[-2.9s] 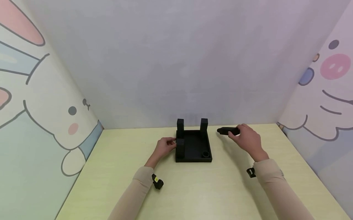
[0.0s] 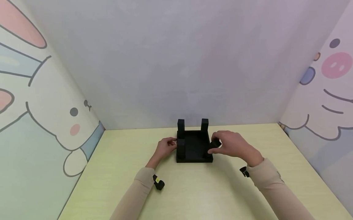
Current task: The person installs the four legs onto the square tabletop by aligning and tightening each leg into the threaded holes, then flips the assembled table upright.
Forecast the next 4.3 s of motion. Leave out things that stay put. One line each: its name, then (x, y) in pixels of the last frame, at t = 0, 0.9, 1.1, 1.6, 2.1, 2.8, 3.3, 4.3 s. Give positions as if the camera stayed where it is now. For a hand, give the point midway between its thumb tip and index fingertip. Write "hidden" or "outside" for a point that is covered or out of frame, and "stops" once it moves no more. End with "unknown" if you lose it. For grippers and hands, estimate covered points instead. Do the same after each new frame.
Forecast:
right hand: (214, 150) (211, 147) (213, 149) (215, 149) (215, 147) (212, 143) stops

